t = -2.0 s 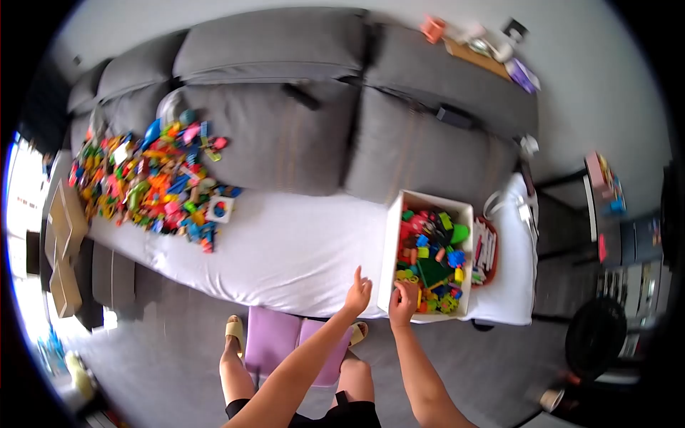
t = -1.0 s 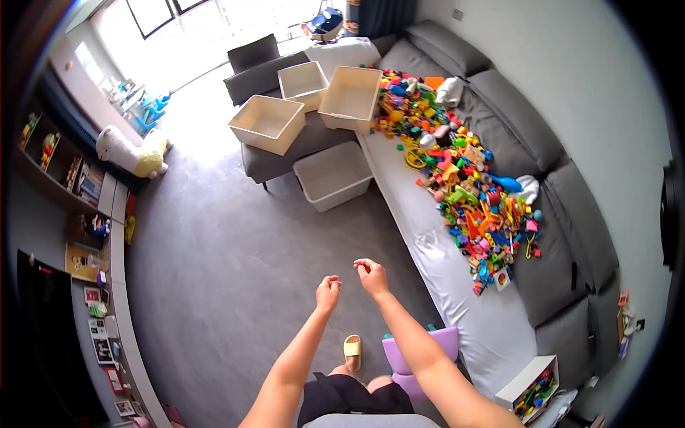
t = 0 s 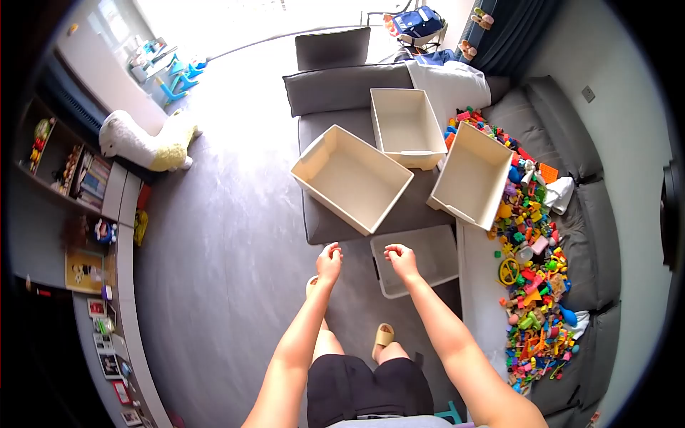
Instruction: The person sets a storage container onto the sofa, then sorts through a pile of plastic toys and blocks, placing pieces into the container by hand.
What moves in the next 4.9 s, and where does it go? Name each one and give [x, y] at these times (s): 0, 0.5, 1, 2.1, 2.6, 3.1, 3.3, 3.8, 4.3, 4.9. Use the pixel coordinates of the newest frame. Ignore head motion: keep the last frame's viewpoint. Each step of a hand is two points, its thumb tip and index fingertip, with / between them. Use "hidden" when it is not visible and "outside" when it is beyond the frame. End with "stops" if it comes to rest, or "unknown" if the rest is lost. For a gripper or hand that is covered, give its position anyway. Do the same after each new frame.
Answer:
large cream storage bin: [351, 179] [351, 178] [407, 263] outside [513, 427] stops
small pink cup block: hidden hidden hidden hidden hidden hidden hidden [535, 372] [532, 368] outside
blue toy faucet: hidden hidden hidden hidden hidden hidden [511, 386] [511, 386] [516, 384] outside
left hand: [337, 251]/[338, 245] [333, 206]/[334, 207] [363, 268]/[360, 268] [517, 427]/[521, 420] [510, 427]/[514, 420] [505, 411]/[505, 404] [507, 399]/[509, 393] [528, 377]/[529, 372] [533, 371]/[534, 363] [523, 425]/[523, 419]
right hand: [390, 252]/[386, 250] [374, 226]/[376, 223] [403, 324]/[403, 320] outside outside [514, 419]/[511, 418] [518, 414]/[515, 412] [517, 396]/[519, 396] [519, 393]/[524, 393] outside

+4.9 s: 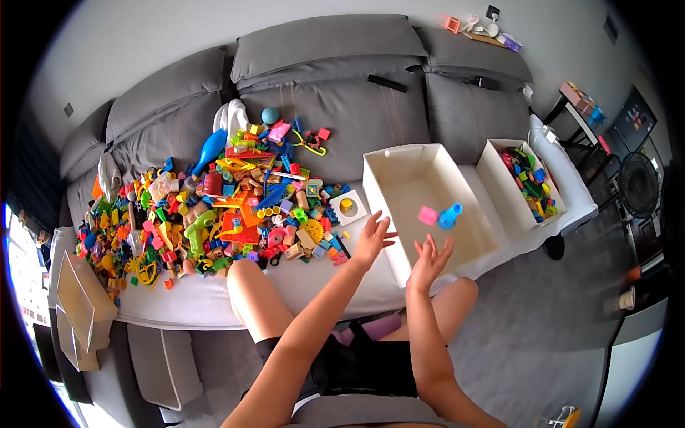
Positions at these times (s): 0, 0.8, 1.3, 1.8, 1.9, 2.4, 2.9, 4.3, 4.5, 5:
small pink cup block: [428, 216] [428, 268] stops
blue toy faucet: [449, 216] [429, 221] stops
white square frame toy: [348, 207] [355, 207] [393, 223] [448, 242] stops
small wooden piece: hidden [295, 251] [326, 211] [437, 215] stops
small white cube: hidden hidden hidden hidden [324, 256] [341, 270] hidden hidden [452, 228] [452, 228]
black stick: hidden [340, 244] [340, 244] [340, 244] [340, 244] [340, 244] [340, 244] [340, 244] [340, 244] [346, 256]
pink letter piece: hidden hidden hidden hidden hidden hidden hidden hidden [337, 255] [339, 270]
left hand: [388, 219]/[382, 213] [300, 260]/[292, 246] [326, 213]/[333, 215] [314, 254]/[313, 247] [297, 260]/[292, 250] [295, 264]/[291, 260] [348, 232]/[347, 224] [344, 248]/[344, 245] [301, 267]/[289, 252] [319, 271]/[315, 263]
right hand: [429, 239]/[442, 231] [343, 221]/[348, 212] [386, 230]/[386, 222] [336, 250]/[334, 245] [320, 258]/[320, 245] [342, 258]/[339, 259] [363, 239]/[368, 226] [366, 246]/[368, 231] [336, 259]/[347, 244] [345, 268]/[349, 266]

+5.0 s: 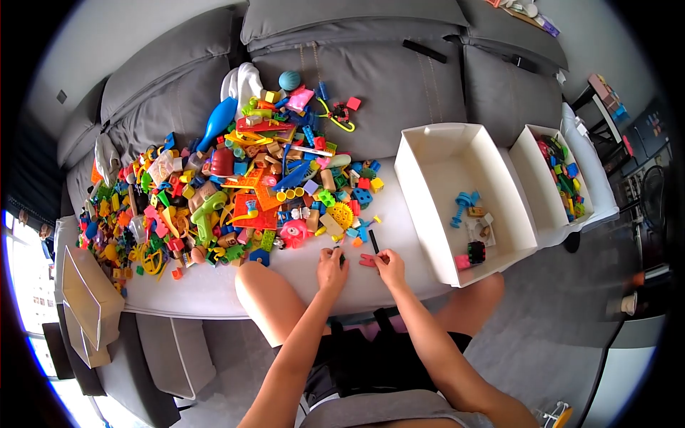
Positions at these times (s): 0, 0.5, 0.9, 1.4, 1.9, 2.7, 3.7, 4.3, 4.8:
black stick: [374, 242] [423, 214] [459, 229] stops
yellow ball toy: hidden hidden hidden hidden [380, 206] [483, 228] hidden hidden hidden
left hand: [347, 262]/[342, 253] [402, 204]/[399, 192] [355, 222]/[351, 208] [321, 191]/[301, 175] [330, 214]/[317, 196] [421, 206]/[421, 197] [339, 244]/[329, 240] [352, 251]/[355, 239] [329, 260]/[324, 250]
right hand: [374, 257]/[378, 255] [436, 238]/[442, 232] [388, 235]/[396, 220] [353, 188]/[364, 166] [377, 209]/[384, 194] [453, 226]/[452, 216] [382, 245]/[384, 238] [380, 250]/[386, 231] [384, 244]/[386, 239]

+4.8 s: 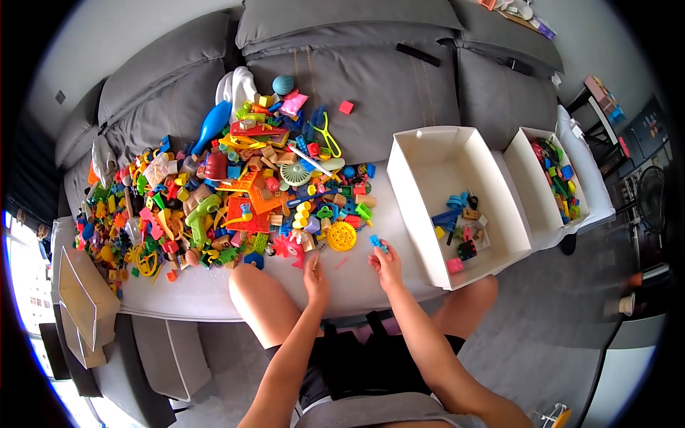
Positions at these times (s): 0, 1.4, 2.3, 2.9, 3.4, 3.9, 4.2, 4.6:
yellow perforated disc: [341, 236] [365, 239] [463, 216] stops
pink round toy: hidden hidden hidden [300, 248] [322, 237] [422, 180] stops
purple cube: [312, 225] [312, 225] [312, 225] [346, 236] [372, 244] [430, 195] stops
yellow building brick: hidden hidden hidden hidden [355, 235] [355, 235] [350, 234] [370, 247]
left hand: [321, 263]/[316, 253] [346, 264]/[343, 256] [396, 220]/[394, 212] [308, 261]/[294, 240] [337, 232]/[316, 231] [381, 226]/[371, 211] [321, 257]/[313, 242] [331, 251]/[321, 241]
right hand: [376, 248]/[378, 242] [372, 243]/[373, 242] [405, 244]/[405, 234] [310, 236]/[303, 219] [383, 236]/[378, 238] [401, 237]/[409, 225] [344, 250]/[360, 229] [367, 250]/[364, 250]

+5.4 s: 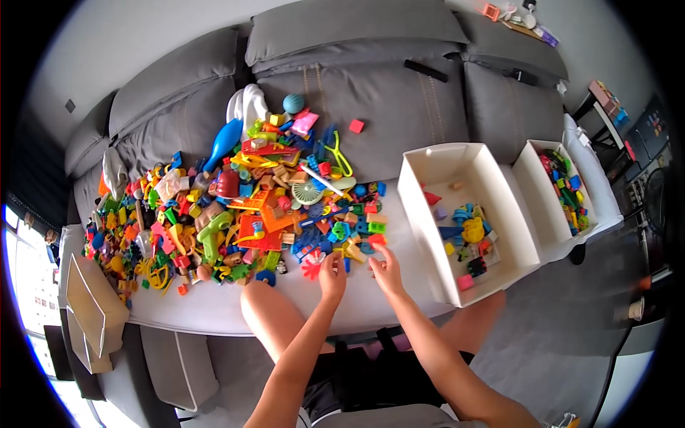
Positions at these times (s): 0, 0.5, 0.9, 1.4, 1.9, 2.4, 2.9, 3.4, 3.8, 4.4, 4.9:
red building brick: [377, 241] [379, 254] [395, 262] [472, 250] [472, 250] [472, 250] [472, 250] [472, 250] [472, 250] [472, 250] hidden
red flower gear: [311, 267] [311, 267] [311, 267] [311, 267] [322, 281] [326, 278] [331, 283] [464, 192] stops
small dark blue peg: hidden hidden hidden hidden [361, 277] [361, 277] [361, 277] [361, 277] [357, 285] [330, 269] hidden
left hand: [342, 260]/[340, 254] [335, 265]/[335, 250] [343, 238]/[329, 234] [381, 253]/[380, 245] [328, 282]/[325, 262] [317, 275]/[316, 271] [322, 281]/[321, 277] [415, 236]/[413, 218] [354, 291]/[353, 280] [333, 273]/[331, 270] [432, 226]/[430, 214]
right hand: [372, 257]/[377, 243] [374, 258]/[378, 244] [401, 257]/[397, 255] [395, 265]/[399, 250] [364, 265]/[364, 261] [390, 253]/[400, 242] [373, 280]/[379, 273] [438, 241]/[465, 229] [366, 257]/[382, 237] [369, 260]/[377, 255] [447, 244]/[454, 234]

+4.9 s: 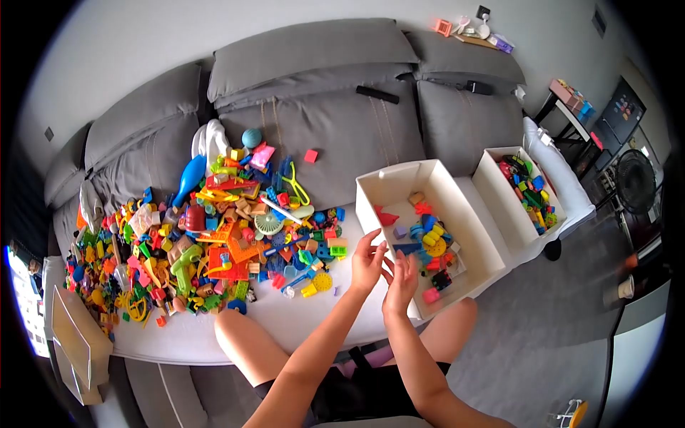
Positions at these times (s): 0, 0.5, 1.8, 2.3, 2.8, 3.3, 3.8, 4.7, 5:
yellow gear: [322, 281] [322, 281] [322, 281] [318, 279] [333, 258] hidden hidden hidden hidden
wooden cylinder: hidden hidden [328, 266] [354, 274] [367, 265] [422, 271] hidden hidden hidden
green ring block: hidden [302, 256] [302, 256] [302, 256] [302, 256] [302, 256] [313, 271] hidden hidden
left hand: [385, 245]/[382, 234] [315, 299]/[312, 283] [335, 295]/[321, 280] [326, 289]/[326, 279] [335, 252]/[334, 248] [307, 282]/[308, 276] [296, 297]/[298, 287] [356, 261]/[356, 255] [306, 286]/[306, 272]
right hand: [400, 261]/[409, 251] [332, 260]/[338, 238] [332, 271]/[339, 258] [349, 278]/[352, 277] [375, 269]/[364, 275] [331, 273]/[333, 262] [319, 286]/[318, 272] [367, 270]/[371, 253] [325, 286]/[324, 269]

